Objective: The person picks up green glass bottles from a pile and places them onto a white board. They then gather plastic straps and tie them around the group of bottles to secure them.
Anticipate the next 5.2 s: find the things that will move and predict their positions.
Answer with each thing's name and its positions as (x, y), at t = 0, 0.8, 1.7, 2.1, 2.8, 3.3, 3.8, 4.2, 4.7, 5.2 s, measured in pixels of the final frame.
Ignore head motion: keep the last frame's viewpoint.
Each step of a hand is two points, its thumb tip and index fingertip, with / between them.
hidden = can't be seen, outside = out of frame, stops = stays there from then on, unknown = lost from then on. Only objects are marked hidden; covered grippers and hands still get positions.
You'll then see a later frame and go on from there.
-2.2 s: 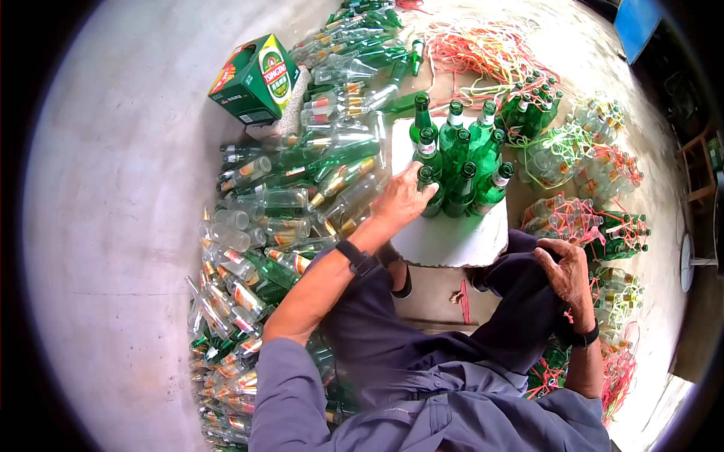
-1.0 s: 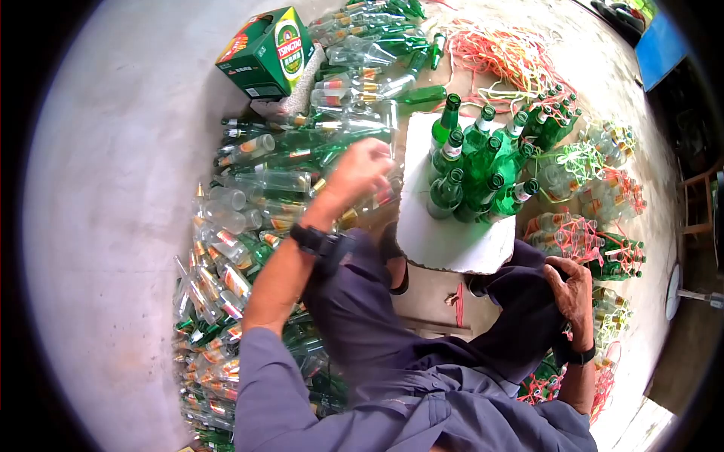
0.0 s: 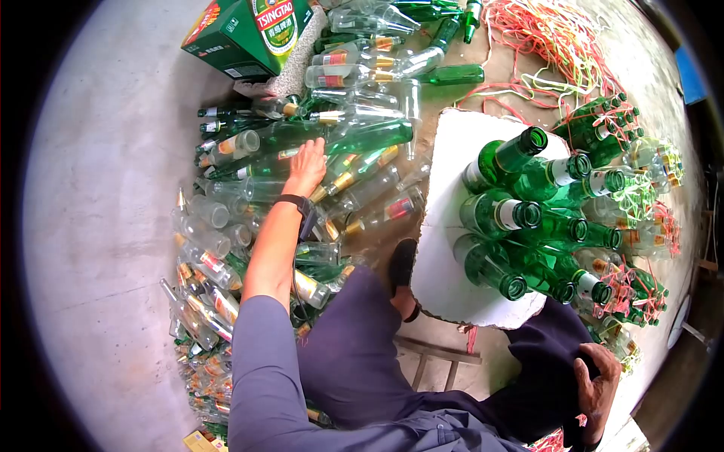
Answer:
green glass bottle: (368, 138) (372, 168) (405, 432) outside (515, 450) (517, 431) (571, 451) outside (602, 379) (572, 327)
left hand: (324, 154)/(320, 144) (358, 150)/(349, 143) (344, 362)/(343, 349) (432, 410)/(445, 403) (500, 430)/(516, 426) (506, 423)/(518, 423) outside outside (470, 416)/(473, 407) (482, 397)/(486, 387)
right hand: (578, 361)/(587, 348) (577, 375)/(586, 360) (586, 411)/(595, 395) (586, 393)/(596, 377) (586, 388)/(595, 374) (509, 435)/(535, 419) (497, 440)/(516, 433) unknown

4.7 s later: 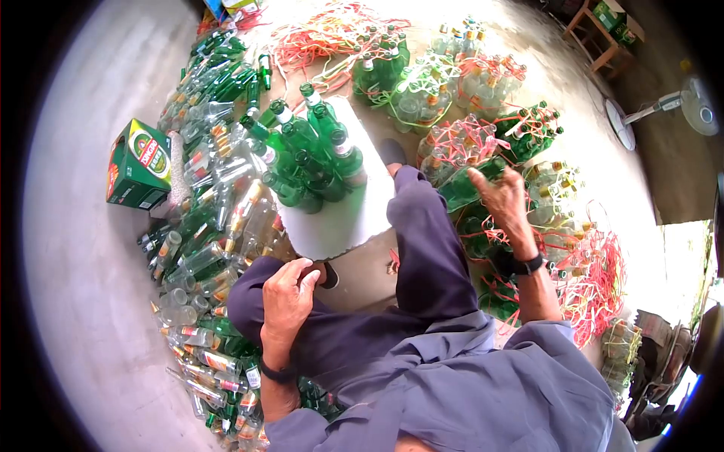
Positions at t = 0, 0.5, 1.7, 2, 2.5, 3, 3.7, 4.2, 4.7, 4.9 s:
green glass bottle: (466, 185) (454, 192) hidden hidden hidden (457, 206) (457, 206) (457, 206) (457, 206) hidden
left hand: (315, 270)/(308, 260) (322, 256)/(319, 248) (261, 287)/(257, 280) (263, 290)/(258, 282) (259, 293)/(258, 285) (269, 276)/(268, 269) (273, 270)/(273, 265) (276, 269)/(275, 263) (255, 300)/(234, 291) (252, 301)/(231, 293)
right hand: (471, 172)/(478, 168) (447, 193)/(454, 192) (450, 232)/(456, 230) (451, 268)/(457, 266) (455, 294)/(461, 292) (456, 303)/(462, 305) (455, 320)/(454, 320) (456, 320)/(455, 321) (457, 296)/(458, 297) (449, 284)/(450, 286)

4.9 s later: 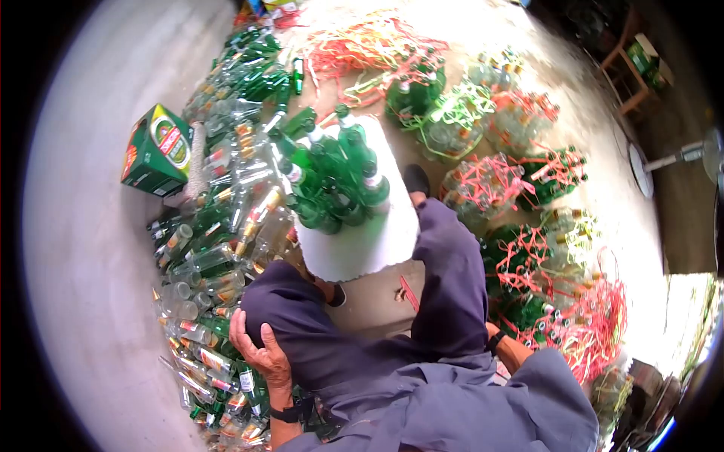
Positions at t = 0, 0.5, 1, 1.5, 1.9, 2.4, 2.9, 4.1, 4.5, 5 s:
knotted green and red plastic strap: hidden (328, 91) (328, 91) (328, 91) (328, 91) (328, 91) (328, 91) (337, 125) (338, 106) (351, 53)
left hand: (262, 322)/(241, 311) (261, 324)/(239, 312) (272, 286)/(263, 273) (266, 240)/(260, 226) (294, 230)/(286, 216) (323, 267)/(318, 253) (293, 179)/(295, 165) (299, 185)/(318, 172) (300, 177)/(318, 164) (313, 178)/(316, 165)
right hand: (455, 320)/(455, 322) (455, 297)/(457, 299) (474, 283)/(476, 286) (480, 259)/(483, 262) (465, 194)/(471, 196) (412, 136)/(412, 135) (391, 131)/(395, 132) (375, 135)/(368, 133) (378, 120)/(375, 117) (415, 71)/(411, 73)

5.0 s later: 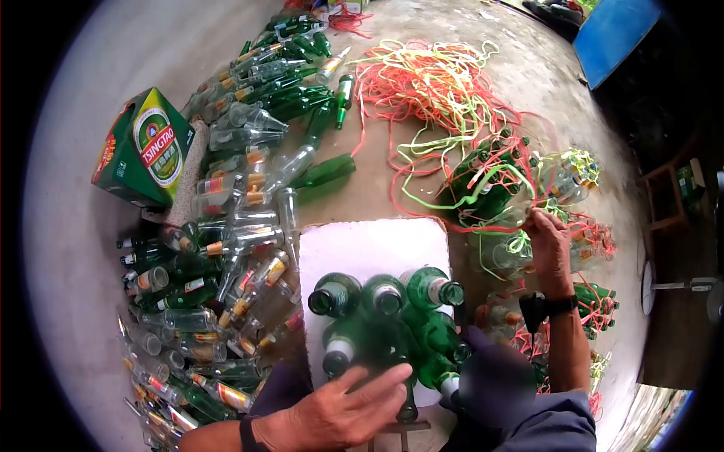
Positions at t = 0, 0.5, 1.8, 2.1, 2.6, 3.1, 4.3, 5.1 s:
knotted green and red plastic strap: (503, 186) outside hidden hidden hidden hidden hidden hidden
left hand: (387, 405)/(396, 391) (383, 411)/(397, 400) (387, 427)/(399, 418) (387, 429)/(400, 421) outside outside outside unknown
right hand: (539, 213)/(530, 208) (603, 353)/(597, 342) unknown

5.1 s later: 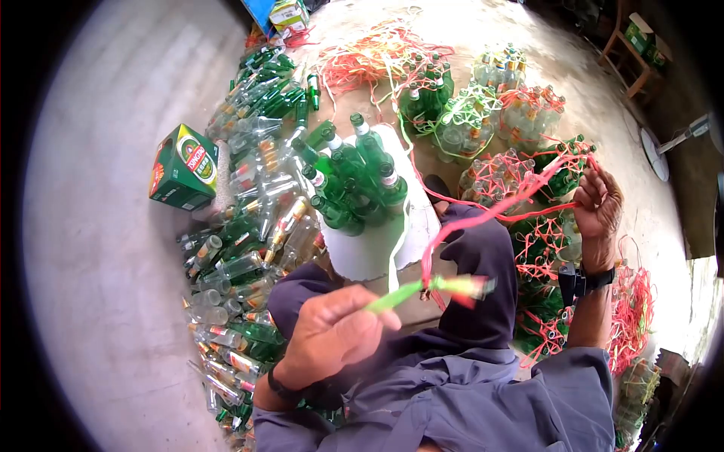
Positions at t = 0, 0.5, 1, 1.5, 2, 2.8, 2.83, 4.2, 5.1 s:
knotted green and red plastic strap: (436, 284) (457, 383) (448, 290) (504, 352) (507, 283) (445, 275) (444, 276) (427, 243) (375, 297)
left hand: (370, 315)/(394, 317) (407, 386)/(416, 379) (401, 294)/(412, 278) (465, 351)/(477, 338) (454, 306)/(452, 302) (288, 335)/(290, 329) (278, 338)/(282, 330) (343, 302)/(345, 302) (346, 306)/(348, 308)
right hand: (602, 164)/(592, 157) (594, 178)/(586, 169) (629, 207)/(614, 187) (537, 231)/(533, 212) (584, 260)/(570, 269) (599, 191)/(600, 196) (597, 189)/(598, 195) (549, 170)/(542, 170) (410, 301)/(410, 289)

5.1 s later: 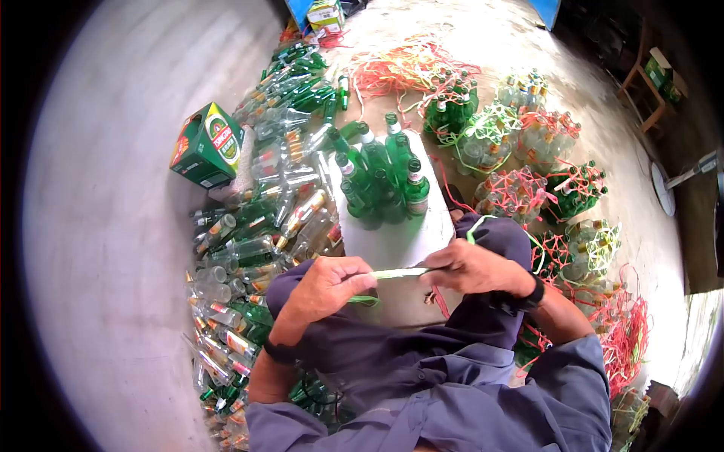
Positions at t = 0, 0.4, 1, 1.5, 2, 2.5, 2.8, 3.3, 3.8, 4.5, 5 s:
knotted green and red plastic strap: (398, 272) (386, 209) (371, 115) (442, 197) (446, 199) (448, 211) (430, 208) (427, 212) (397, 233) stops
left hand: (371, 277)/(371, 281) (286, 235)/(284, 250) (319, 168)/(324, 172) (341, 211)/(348, 213) (339, 212)/(345, 213) (345, 213)/(349, 214) (354, 224)/(358, 224) (363, 233)/(367, 234) (370, 237)/(370, 242) stops
right hand: (431, 278)/(430, 270) (505, 173)/(509, 189) (423, 116)/(424, 126) (425, 159)/(426, 166) (437, 165)/(434, 167) (435, 176)/(438, 183) (430, 185)/(433, 190) (417, 223)/(416, 229) (381, 257)/(383, 258) (368, 253)/(363, 263) (376, 253)/(378, 255)

